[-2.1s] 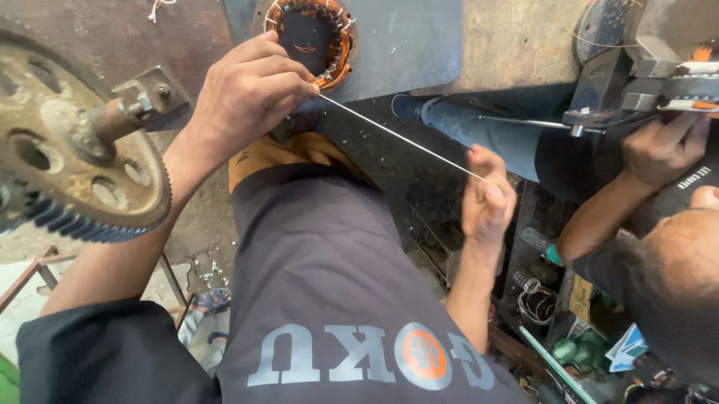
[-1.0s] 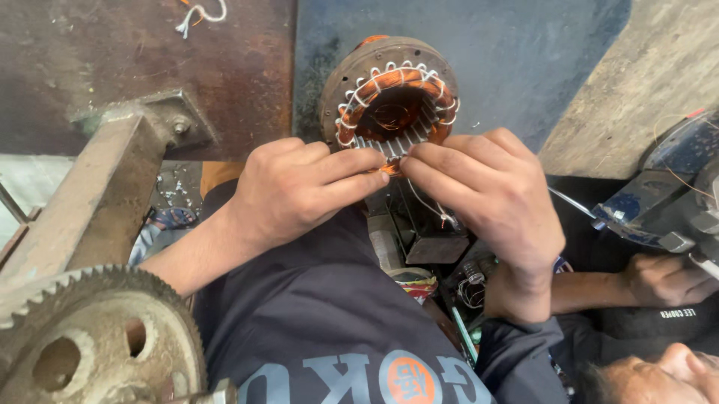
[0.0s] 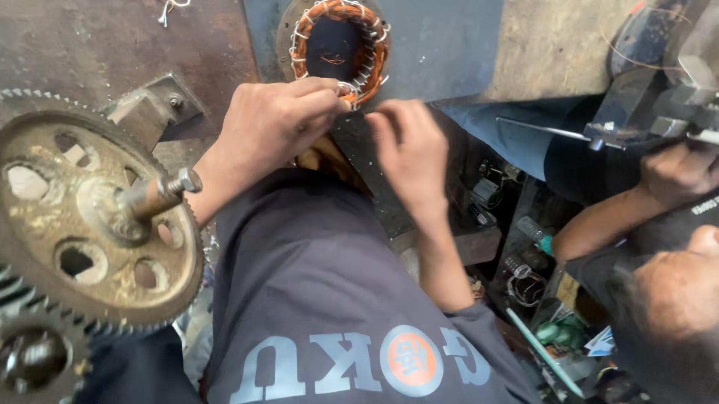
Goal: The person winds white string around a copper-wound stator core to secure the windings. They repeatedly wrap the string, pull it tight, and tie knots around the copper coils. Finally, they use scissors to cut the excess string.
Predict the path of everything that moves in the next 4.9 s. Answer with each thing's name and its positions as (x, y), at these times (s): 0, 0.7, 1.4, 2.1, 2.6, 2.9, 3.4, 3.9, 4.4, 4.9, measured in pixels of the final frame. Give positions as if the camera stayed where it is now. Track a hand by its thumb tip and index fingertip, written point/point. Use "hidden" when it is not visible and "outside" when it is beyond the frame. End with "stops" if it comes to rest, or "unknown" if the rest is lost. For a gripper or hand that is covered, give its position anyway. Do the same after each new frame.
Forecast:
white lacing string: (351, 92) (348, 108) (350, 99) (354, 112) (362, 89) (361, 91) (340, 93) (394, 176) (394, 149) (417, 139)
left hand: (334, 114)/(335, 107) (318, 104)/(317, 107) (325, 103)/(330, 104) (331, 104)/(332, 87) (326, 109)/(328, 100) (326, 104)/(326, 100) (321, 100)/(326, 91) unknown
right hand: (374, 107)/(383, 101) (360, 135)/(387, 115) (385, 96)/(370, 105) (403, 81)/(370, 76) (344, 98)/(341, 78) (348, 102)/(342, 83) (324, 99)/(324, 75) (434, 196)/(439, 183) (454, 203)/(464, 196) (402, 118)/(404, 112)

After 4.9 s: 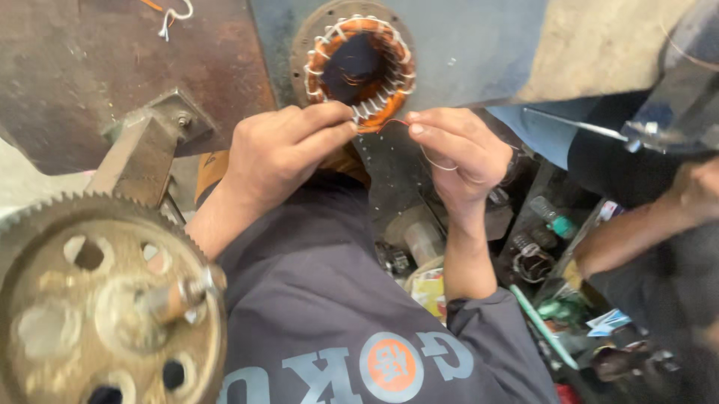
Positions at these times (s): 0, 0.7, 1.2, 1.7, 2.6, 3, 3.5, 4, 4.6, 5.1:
white lacing string: (433, 160) (394, 143) (379, 123) (362, 141) (389, 154) (372, 138) (382, 158) (416, 147) (407, 130) (416, 143)
left hand: (334, 138)/(349, 128) (339, 146)/(353, 131) (344, 136)/(364, 116) (346, 137)/(345, 130) (349, 124)/(358, 129) (371, 139)/(372, 142) (373, 134)/(379, 126) (359, 129)/(359, 131) (352, 138)/(358, 130) (350, 141)/(358, 129)
right hand: (415, 133)/(418, 129) (408, 135)/(371, 102) (394, 137)/(427, 97) (375, 186)/(371, 200) (431, 209)/(398, 187) (386, 125)/(379, 103) (398, 131)/(380, 104) (466, 160)/(479, 143) (434, 119)/(429, 120) (396, 116)/(400, 115)

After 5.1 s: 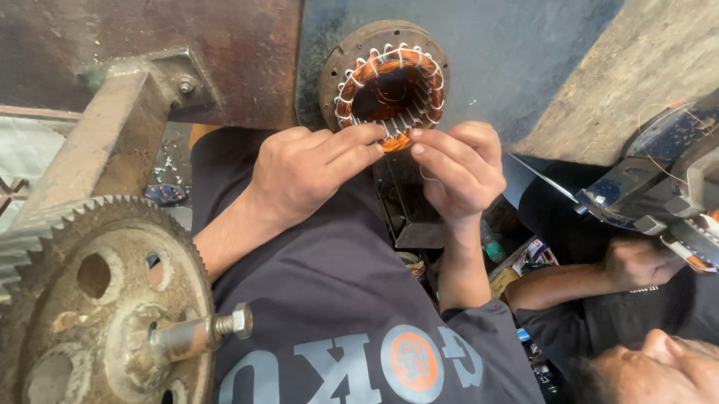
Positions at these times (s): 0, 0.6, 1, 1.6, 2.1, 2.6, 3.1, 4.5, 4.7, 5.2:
white lacing string: (425, 175) (408, 130) (395, 120) (352, 145) (388, 176) (355, 153) (369, 152) (394, 168) (384, 175) (373, 135)
left hand: (360, 154)/(373, 145) (371, 154)/(371, 144) (365, 147)/(370, 142) (353, 142)/(361, 138) (350, 141)/(360, 137) (351, 144)/(363, 138) (349, 145)/(364, 138) (361, 126)/(364, 122) (356, 133)/(360, 136) (358, 131)/(371, 129)
right hand: (412, 142)/(418, 145) (432, 150)/(445, 138) (377, 136)/(394, 129) (324, 164)/(328, 166) (376, 192)/(372, 185) (333, 169)/(337, 165) (346, 159)/(346, 160) (398, 213)/(401, 194) (421, 227)/(413, 196) (379, 128)/(393, 121)

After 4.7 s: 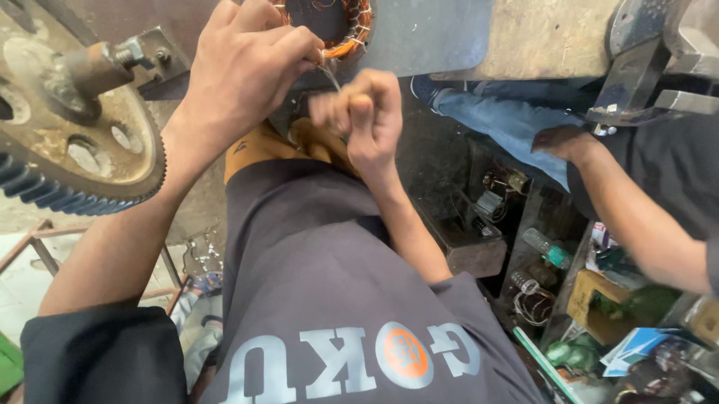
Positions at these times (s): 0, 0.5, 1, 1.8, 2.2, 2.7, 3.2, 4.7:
white lacing string: (330, 74) (322, 62) (328, 61) (338, 69) (345, 67) (377, 88) (336, 50) (349, 49)
left hand: (304, 60)/(306, 57) (307, 61)/(314, 50) (310, 57)/(324, 50) (308, 65)/(316, 59) (328, 65)/(329, 49) (320, 65)/(322, 47) (320, 88)/(329, 65) (328, 85)/(337, 51)
right hand: (367, 90)/(356, 74) (330, 64)/(331, 40) (335, 60)/(330, 38) (344, 83)/(362, 104) (352, 60)/(377, 78) (428, 56)/(420, 3) (360, 40)/(335, 21) (362, 58)/(371, 31)

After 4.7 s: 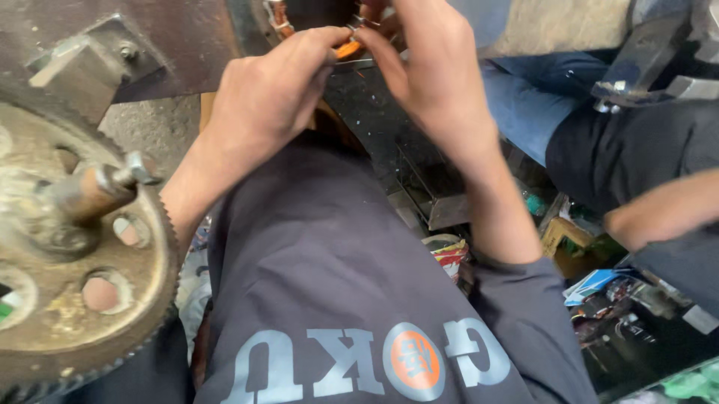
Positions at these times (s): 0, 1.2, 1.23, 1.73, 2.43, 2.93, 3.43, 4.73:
white lacing string: (353, 31) (344, 50) (340, 50) (339, 73) (358, 39) (352, 71) (350, 73) (358, 49)
left hand: (327, 72)/(339, 35) (314, 48)/(320, 27) (311, 50)/(321, 28) (307, 61)/(324, 46) (311, 53)/(333, 41) (313, 50)/(339, 36) (316, 43)/(336, 39) (339, 61)/(337, 20)
right hand: (367, 40)/(381, 12) (368, 102)/(357, 91) (371, 112)/(361, 102) (345, 53)/(345, 29) (319, 60)/(363, 26) (354, 75)/(344, 92) (475, 58)/(389, 85) (415, 41)/(383, 29)

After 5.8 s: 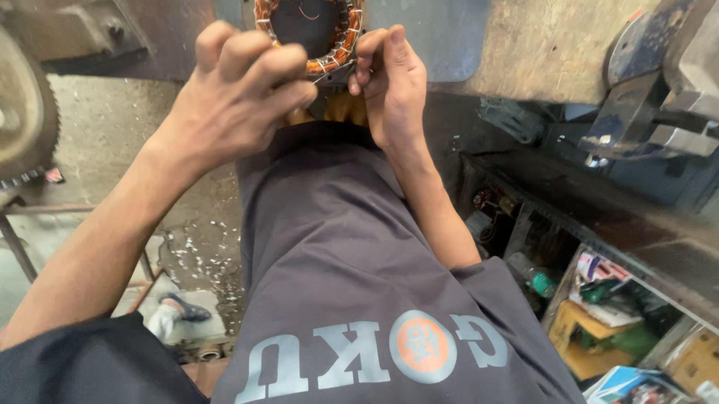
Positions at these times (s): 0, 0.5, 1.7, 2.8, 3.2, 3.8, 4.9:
white lacing string: (333, 74) (339, 88) (323, 94) (338, 72) (335, 77) (322, 96) (383, 77)
left hand: (290, 104)/(302, 95) (314, 102)/(313, 86) (285, 100)/(296, 85) (315, 92)/(331, 74) (319, 86)/(337, 67) (331, 99)/(339, 90) (380, 79)/(393, 59)
right hand: (403, 13)/(361, 38) (385, 71)/(359, 75) (425, 73)/(375, 107) (348, 76)/(347, 59) (348, 94)/(347, 76) (333, 89)/(321, 85) (384, 57)/(379, 53)

